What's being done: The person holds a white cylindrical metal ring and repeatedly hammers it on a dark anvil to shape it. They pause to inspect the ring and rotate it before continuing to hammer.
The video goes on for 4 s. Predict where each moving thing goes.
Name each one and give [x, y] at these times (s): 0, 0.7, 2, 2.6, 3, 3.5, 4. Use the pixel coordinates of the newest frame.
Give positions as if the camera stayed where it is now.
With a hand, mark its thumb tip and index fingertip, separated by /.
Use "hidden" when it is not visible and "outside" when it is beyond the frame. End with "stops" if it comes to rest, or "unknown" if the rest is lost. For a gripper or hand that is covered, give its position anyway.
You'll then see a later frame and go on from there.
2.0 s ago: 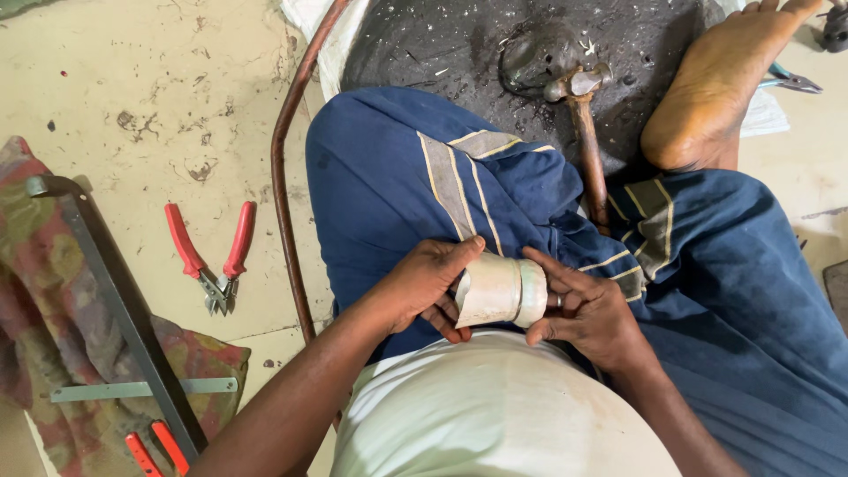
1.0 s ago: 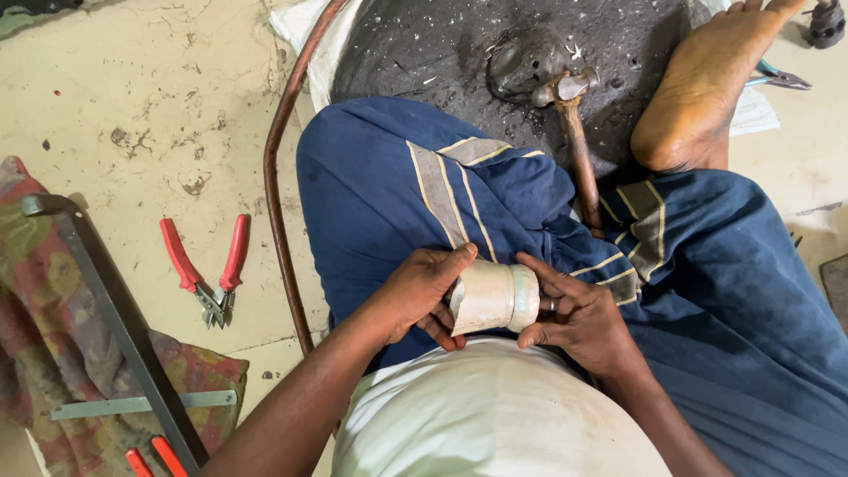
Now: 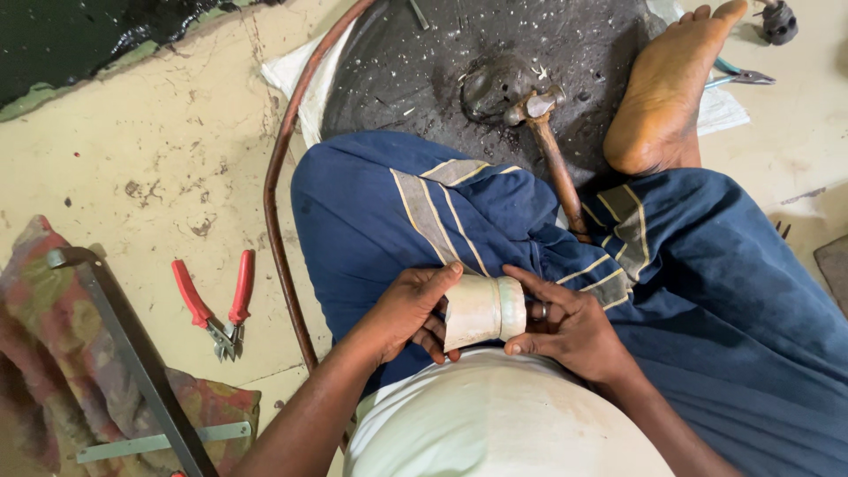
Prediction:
white metal ring: [511, 309] [536, 278] [469, 16] [466, 58] [480, 57] stops
off-white tapered cup: [472, 311] [160, 247] [204, 259] stops
wooden-handled ball-peen hammer: [551, 151] [551, 151] hidden [534, 120] [537, 126] [526, 100] [493, 95]
left hand: [456, 265]/[472, 297] [116, 227]/[136, 233] [466, 95]/outside [470, 99]/[482, 11] [483, 58]/[500, 17] [480, 32]/[495, 32] [477, 21]/[505, 49]
right hand: [506, 348]/[508, 270] [520, 326]/[577, 210] outside/[475, 48] [536, 90]/[545, 79] [547, 183]/[562, 142] [543, 161]/[554, 127] [515, 150]/[518, 102]

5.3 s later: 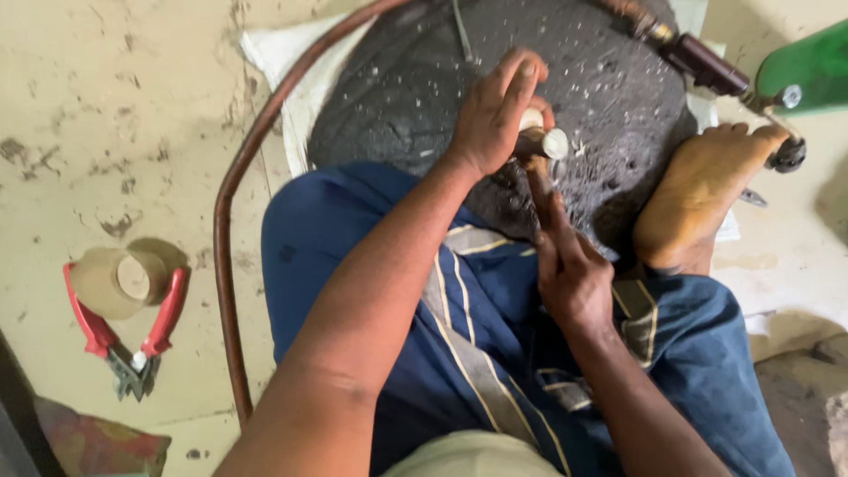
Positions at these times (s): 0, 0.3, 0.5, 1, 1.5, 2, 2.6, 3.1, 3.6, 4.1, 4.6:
white metal ring: [529, 127] [524, 124] [528, 126] [522, 133] [528, 122] [516, 126] [528, 113] [522, 105] [524, 105] [529, 95] [540, 86]
wooden-handled ball-peen hammer: [538, 178] [540, 174] [550, 191] [565, 198] [555, 188] [558, 187] [556, 174] [536, 166] [579, 164] [542, 155] [547, 157]
left hand: [528, 67]/[542, 75] [524, 74]/[538, 76] [531, 76]/[541, 76] [552, 110]/[549, 64] [543, 102]/[545, 74] [531, 51]/[554, 66] [531, 48]/[559, 37] [537, 17]/[557, 40] [521, 29]/[542, 38] [535, 21]/[554, 11] [553, 10]/[570, 18]
right hand: [545, 242]/[561, 201] [551, 241]/[565, 203] [554, 238]/[576, 200] [548, 246]/[575, 207] [549, 244]/[573, 206] [548, 246]/[577, 210] [551, 241]/[576, 201] [536, 246]/[563, 189] [566, 237]/[605, 189] [542, 229]/[567, 175] [555, 237]/[581, 190]

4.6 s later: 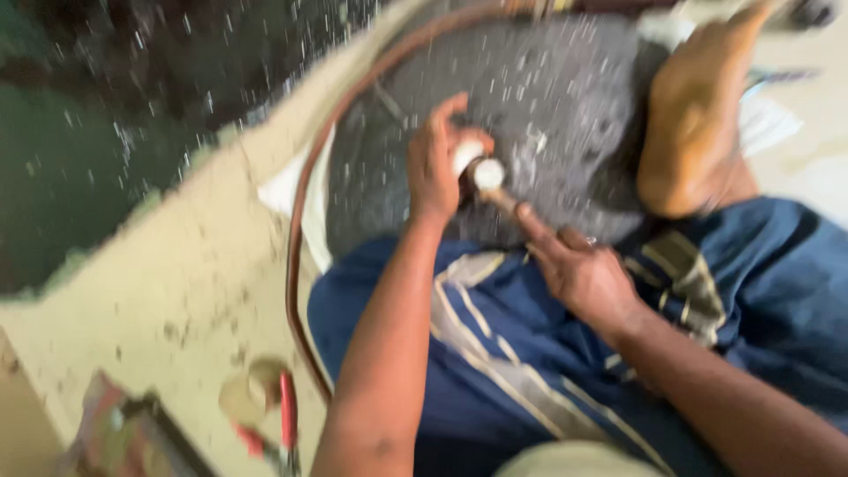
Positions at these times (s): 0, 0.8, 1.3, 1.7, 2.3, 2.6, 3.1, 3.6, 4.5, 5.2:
white metal ring: [465, 160] [465, 163] [457, 159] [462, 160] [455, 159] [460, 156] stops
wooden-handled ball-peen hammer: [501, 200] [550, 204] [496, 189] [549, 211] [499, 192] [538, 208] [498, 187] [500, 183] [499, 180] [546, 190]
left hand: [439, 121]/[467, 104] [429, 110]/[470, 104] [420, 122]/[445, 91] [439, 109]/[460, 84] [427, 104]/[452, 71] [432, 102]/[465, 82] [427, 112]/[439, 72] [425, 107]/[456, 93] [425, 110]/[456, 85] [416, 94]/[446, 73]
right hand: [541, 254]/[536, 214] [548, 246]/[557, 203] [534, 244]/[530, 196] [547, 244]/[555, 200] [534, 253]/[527, 203] [547, 241]/[552, 195] [537, 251]/[531, 202] [541, 251]/[537, 204] [539, 249]/[540, 201] [552, 245]/[559, 203]

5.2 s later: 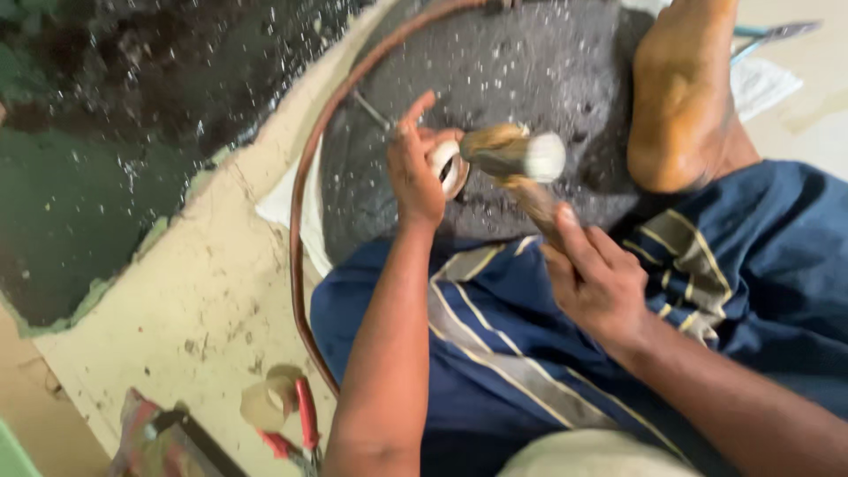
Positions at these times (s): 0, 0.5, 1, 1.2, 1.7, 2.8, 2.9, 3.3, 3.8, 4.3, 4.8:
wooden-handled ball-peen hammer: [531, 197] [485, 193] [488, 194] [504, 207] [487, 202] [488, 197] [493, 193] [493, 190] [492, 195] [520, 209] [507, 188]
left hand: [403, 123]/[430, 96] [409, 132]/[412, 93] [406, 129]/[433, 100] [408, 129]/[434, 102] [400, 126]/[426, 100] [404, 125]/[449, 101] [410, 126]/[444, 97] [413, 135]/[428, 98] [412, 117]/[450, 99] [425, 135]/[430, 97] [405, 120]/[449, 108]
right hand: [543, 247]/[544, 209] [526, 247]/[520, 204] [527, 255]/[519, 210] [532, 257]/[529, 215] [534, 253]/[530, 206] [533, 251]/[521, 203] [536, 247]/[529, 199] [543, 255]/[535, 208] [533, 250]/[528, 204] [540, 255]/[539, 208] [542, 245]/[544, 199]

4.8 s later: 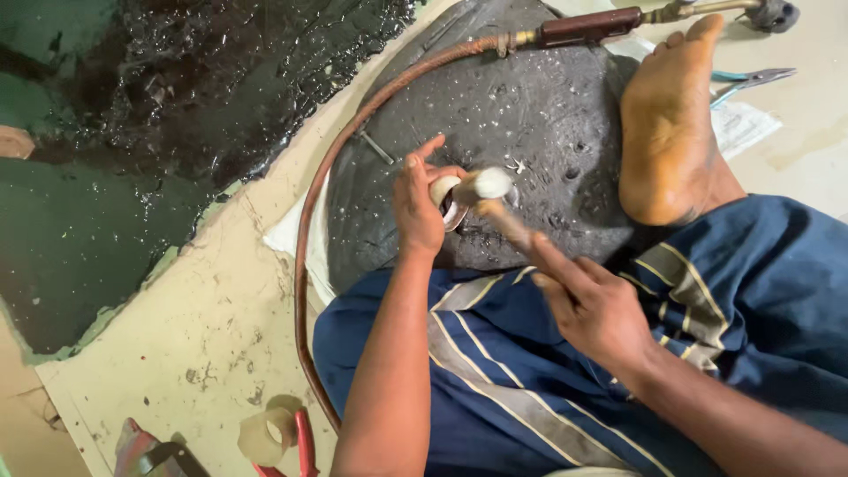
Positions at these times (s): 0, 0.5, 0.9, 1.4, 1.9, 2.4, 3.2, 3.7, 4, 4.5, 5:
wooden-handled ball-peen hammer: [505, 221] [498, 235] [504, 228] [489, 229] [487, 220] [488, 230] [488, 232] [485, 223] [486, 227] stops
left hand: [409, 159]/[450, 148] [419, 166]/[441, 142] [417, 167]/[431, 136] [395, 172]/[407, 132] [415, 171]/[428, 132] [404, 167]/[411, 132] [395, 171]/[406, 135] [407, 171]/[432, 140] [411, 173]/[420, 138] [413, 163]/[421, 126] [400, 168]/[400, 127]
right hand: [540, 276]/[540, 232] [538, 293]/[536, 251] [542, 280]/[538, 238] [531, 284]/[518, 241] [536, 281]/[527, 237] [535, 284]/[524, 239] [532, 284]/[515, 244] [532, 285]/[525, 241] [532, 282]/[518, 240] [529, 287]/[519, 246] [535, 288]/[517, 244]

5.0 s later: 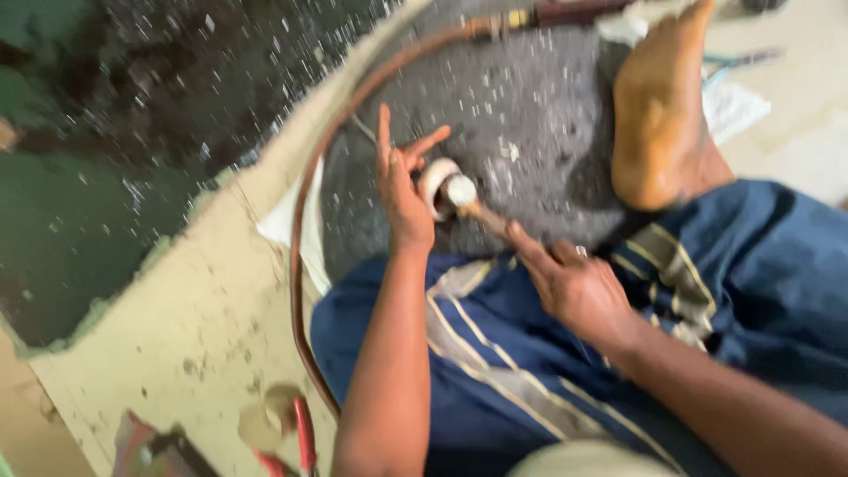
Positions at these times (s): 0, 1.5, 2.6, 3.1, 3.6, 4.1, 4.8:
wooden-handled ball-peen hammer: [484, 216] [493, 212] [482, 212] [508, 213] [479, 215] [482, 204] [513, 201]
left hand: [396, 153]/[394, 113] [403, 143]/[431, 120] [402, 145]/[398, 103] [413, 144]/[423, 113] [396, 152]/[386, 114] [406, 153]/[417, 117] [398, 141]/[425, 120]
right hand: [531, 272]/[513, 228] [536, 267]/[533, 225] [530, 269]/[513, 225] [536, 258]/[537, 217] [526, 270]/[511, 228] [528, 262]/[522, 220] [539, 262]/[540, 218]

